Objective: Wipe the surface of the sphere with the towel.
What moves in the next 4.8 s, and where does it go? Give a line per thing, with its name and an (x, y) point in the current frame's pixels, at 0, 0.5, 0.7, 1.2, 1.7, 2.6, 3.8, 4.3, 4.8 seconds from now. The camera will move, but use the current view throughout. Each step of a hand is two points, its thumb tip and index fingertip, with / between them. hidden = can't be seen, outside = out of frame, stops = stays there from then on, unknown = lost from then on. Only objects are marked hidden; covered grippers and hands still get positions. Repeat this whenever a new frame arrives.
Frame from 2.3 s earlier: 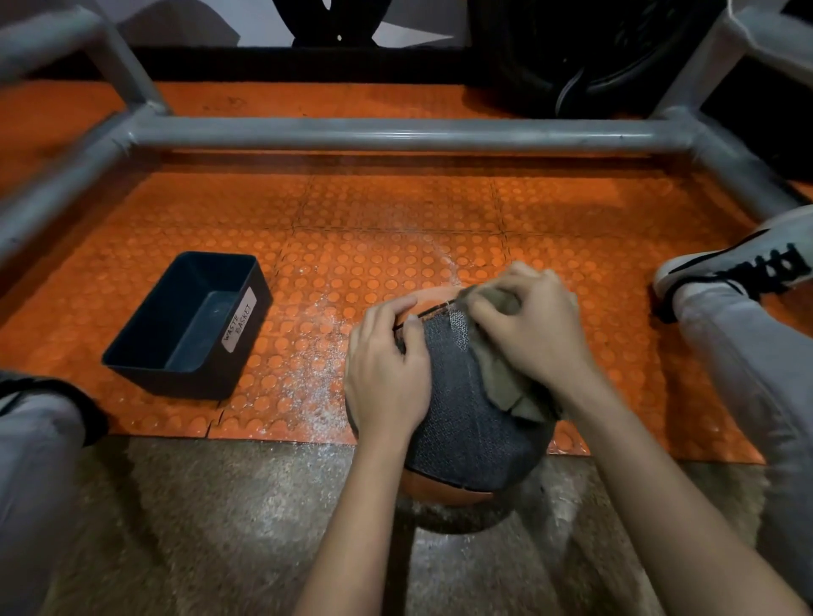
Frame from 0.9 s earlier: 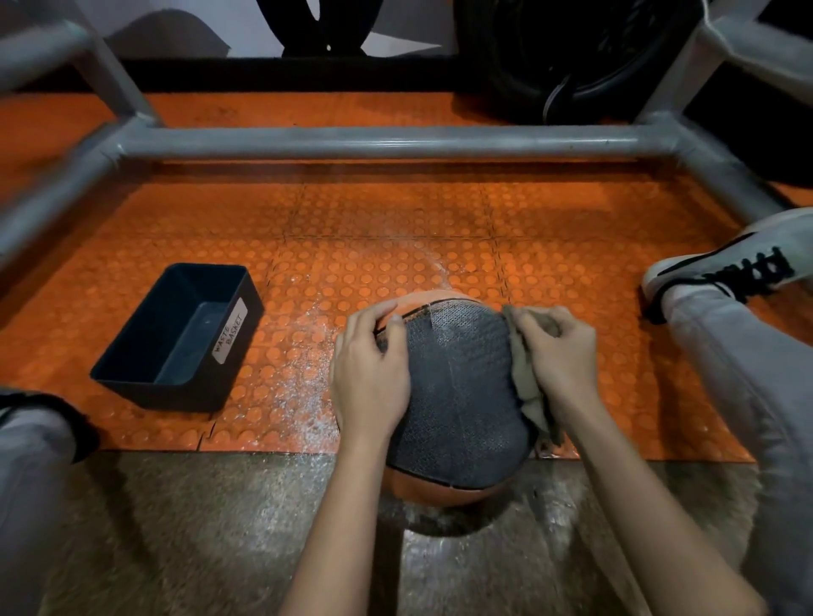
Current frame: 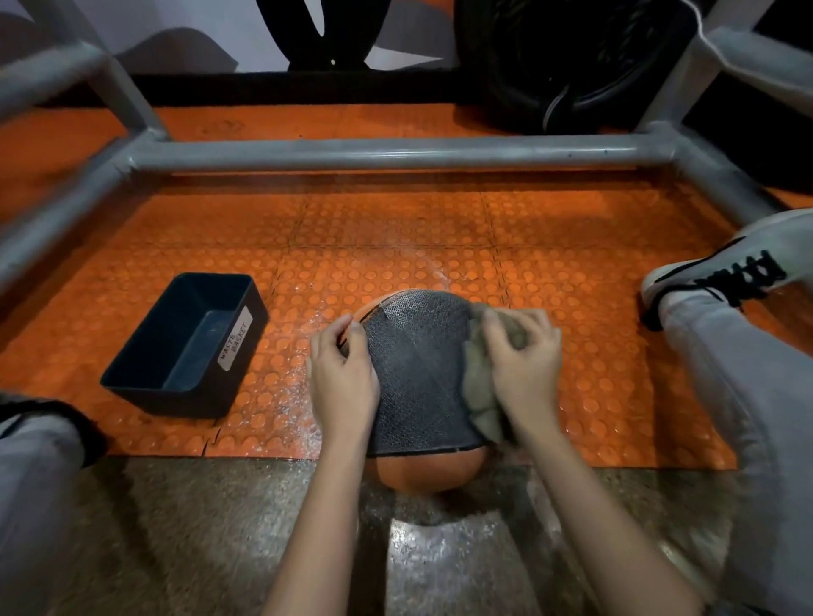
orange and dark grey medicine ball: (422, 391) (426, 398) (429, 397) (435, 392) (445, 389) (446, 403) (428, 411) stops
olive green towel: (485, 372) (426, 364) (451, 360) (364, 377) (413, 361) (404, 412) (383, 360) (359, 371) (345, 384)
left hand: (349, 320)/(349, 312) (368, 302)/(394, 312) (447, 344)/(419, 335) (329, 323)/(334, 324) (451, 390)/(436, 329) (437, 397)/(438, 377) (414, 287)/(411, 292) (387, 317)/(392, 301) (365, 319)/(370, 312)
right hand: (487, 309)/(482, 310) (428, 276)/(413, 299) (488, 267)/(460, 253) (440, 339)/(435, 302) (457, 288)/(467, 270) (445, 302)/(431, 294) (419, 305)/(409, 297) (421, 308)/(414, 304) (425, 308)/(418, 305)

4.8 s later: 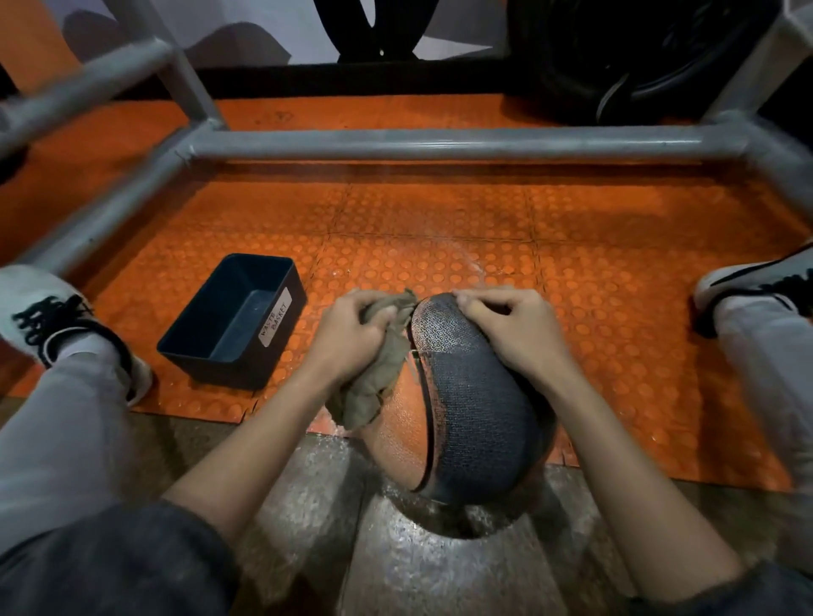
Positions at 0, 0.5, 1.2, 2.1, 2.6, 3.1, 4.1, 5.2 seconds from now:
olive green towel: (375, 365) (378, 361) (435, 401) (373, 361) (377, 360) (398, 360) (397, 374) (402, 393)
left hand: (397, 303)/(403, 297) (397, 299)/(403, 291) (473, 337)/(481, 327) (393, 313)/(406, 293) (399, 307)/(414, 293) (426, 315)/(442, 299) (421, 326)/(438, 314) (432, 342)/(448, 330)
right hand: (457, 295)/(450, 293) (476, 288)/(467, 288) (477, 279)/(467, 300) (419, 376)/(428, 285) (425, 401)/(419, 296) (426, 383)/(448, 289) (457, 404)/(451, 291) (467, 414)/(454, 295)

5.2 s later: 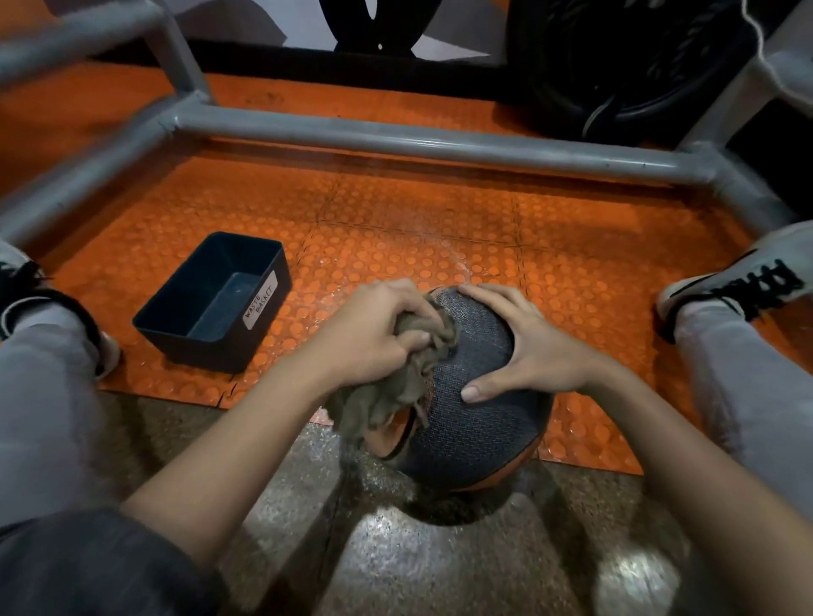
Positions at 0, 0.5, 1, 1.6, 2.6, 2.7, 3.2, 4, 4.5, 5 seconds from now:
orange and dark grey medicine ball: (457, 390) (443, 394) (435, 401) (444, 380) (436, 393) (439, 392) (423, 385) (428, 373) (431, 380) (433, 364)
olive green towel: (396, 378) (382, 352) (371, 341) (386, 345) (400, 327) (406, 324) (391, 327) (374, 346) (412, 343) (483, 326)
left hand: (429, 330)/(445, 320) (414, 302)/(429, 292) (403, 295)/(414, 286) (414, 295)/(424, 282) (406, 265)/(413, 250) (419, 264)/(424, 250) (407, 281)/(404, 256) (388, 312)/(384, 285) (403, 278)/(417, 273) (416, 279)/(419, 266)
right hand: (461, 400)/(452, 287) (449, 410)/(439, 289) (432, 432)/(421, 299) (445, 363)/(455, 274) (407, 377)/(430, 279) (418, 374)/(435, 278) (401, 345)/(434, 263) (399, 313)/(427, 264) (391, 274)/(429, 287) (492, 297)/(490, 281)

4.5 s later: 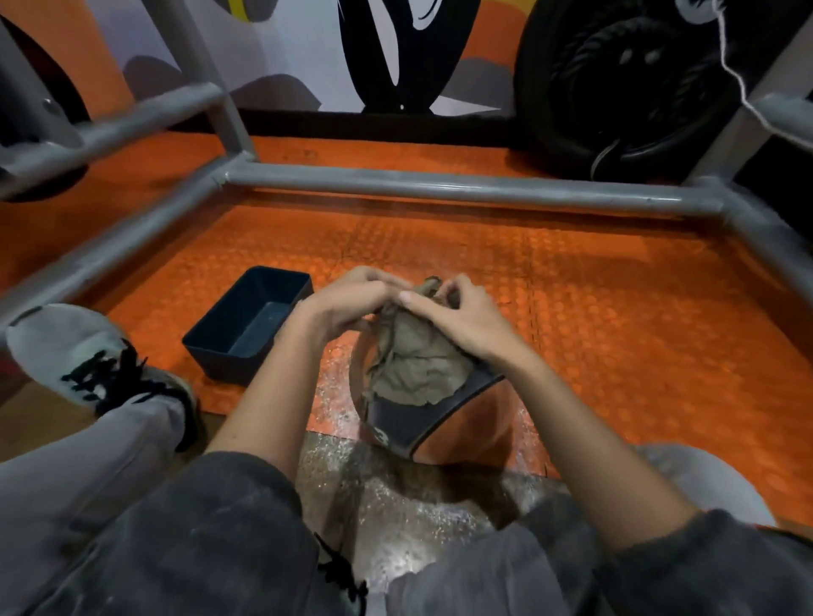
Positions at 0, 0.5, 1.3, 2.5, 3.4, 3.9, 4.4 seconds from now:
orange and dark grey medicine ball: (434, 387) (439, 377) (439, 374) (438, 388) (445, 380) (450, 378) (461, 375)
olive green towel: (417, 353) (483, 341) (469, 340) (520, 382) (479, 359) (501, 359) (510, 355)
left hand: (409, 297)/(422, 294) (422, 300)/(427, 290) (414, 291)/(426, 287) (365, 319)/(389, 337) (430, 317)/(448, 295) (481, 392)/(455, 295) (493, 378)/(460, 288)
right hand: (396, 291)/(432, 305) (490, 315)/(487, 301) (462, 310)/(453, 308) (512, 329)/(496, 340) (464, 334)/(459, 336) (487, 313)/(483, 322) (502, 309)/(499, 312)

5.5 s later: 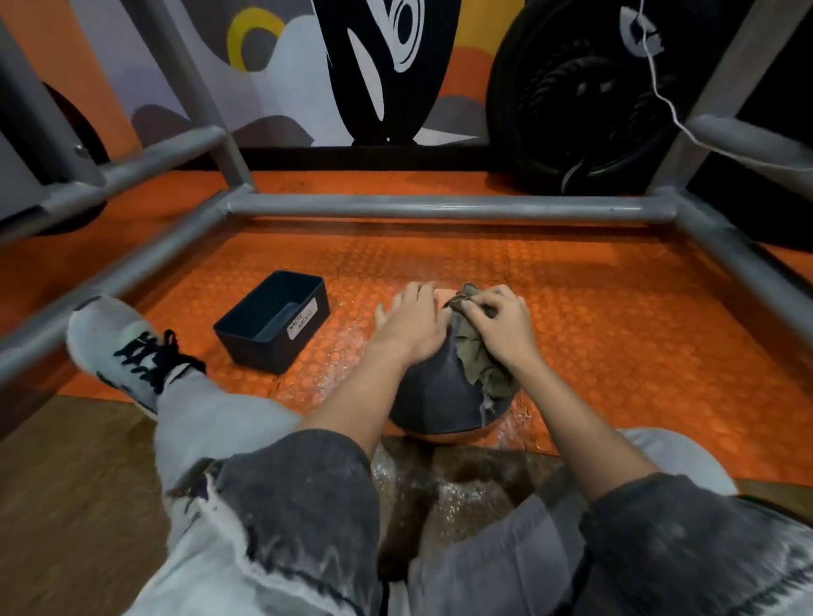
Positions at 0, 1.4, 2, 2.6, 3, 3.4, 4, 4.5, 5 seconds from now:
orange and dark grey medicine ball: (447, 368) (439, 354) (431, 352) (422, 363) (419, 363) stops
olive green towel: (479, 345) (478, 335) (468, 337) (465, 343) (435, 357) (427, 362) (454, 342) (411, 368) (440, 358)
left hand: (449, 301)/(433, 277) (440, 375)/(444, 283) (426, 381)/(429, 284) (448, 354)/(427, 290) (427, 383)/(428, 292) (410, 389)/(418, 294) (412, 381)/(415, 293) (407, 382)/(417, 296) (425, 379)/(421, 293)
right hand: (462, 302)/(463, 307) (466, 300)/(464, 294) (450, 300)/(446, 299) (453, 305)/(449, 303) (417, 331)/(414, 334) (410, 325)/(407, 330) (436, 294)/(433, 299) (396, 328)/(393, 338) (426, 311)/(423, 316)

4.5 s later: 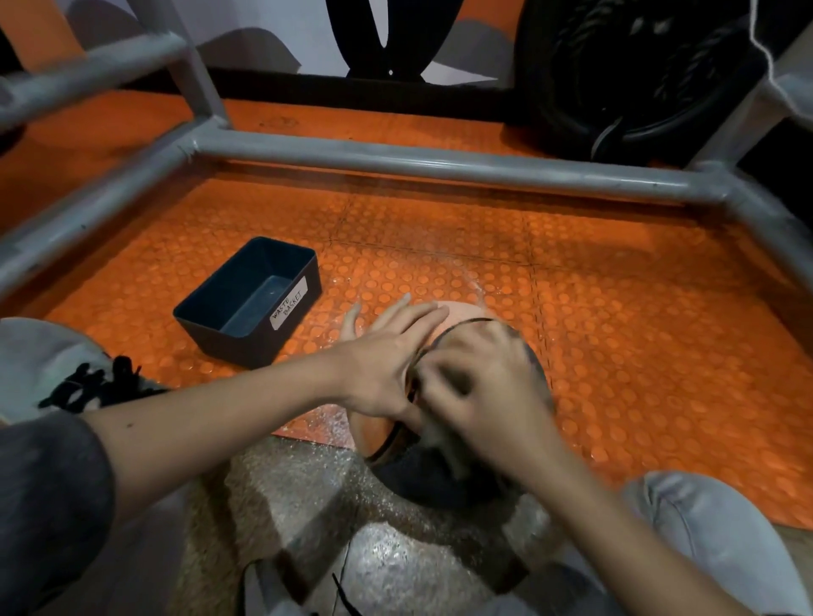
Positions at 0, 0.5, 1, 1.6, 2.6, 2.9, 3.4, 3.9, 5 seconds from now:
orange and dark grey medicine ball: (445, 406) (446, 401) (453, 402) (443, 391) (448, 401) (451, 401) (446, 404) (435, 402) (415, 405)
olive green towel: (447, 419) (487, 404) (523, 378) (458, 416) (469, 425) (487, 399) (471, 410) (496, 415) (469, 377)
left hand: (436, 427)/(449, 303) (462, 428)/(454, 298) (443, 434)/(458, 301) (442, 414)/(439, 291) (445, 436)/(468, 304) (443, 432)/(465, 300) (428, 439)/(464, 306) (369, 374)/(398, 303) (412, 417)/(432, 292)
right hand: (428, 360)/(421, 371) (470, 337)/(462, 339) (505, 312)/(497, 317) (445, 362)/(440, 362) (441, 373)/(438, 376) (462, 335)/(457, 345) (455, 348)/(449, 354) (519, 344)/(506, 345) (457, 331)/(444, 320)

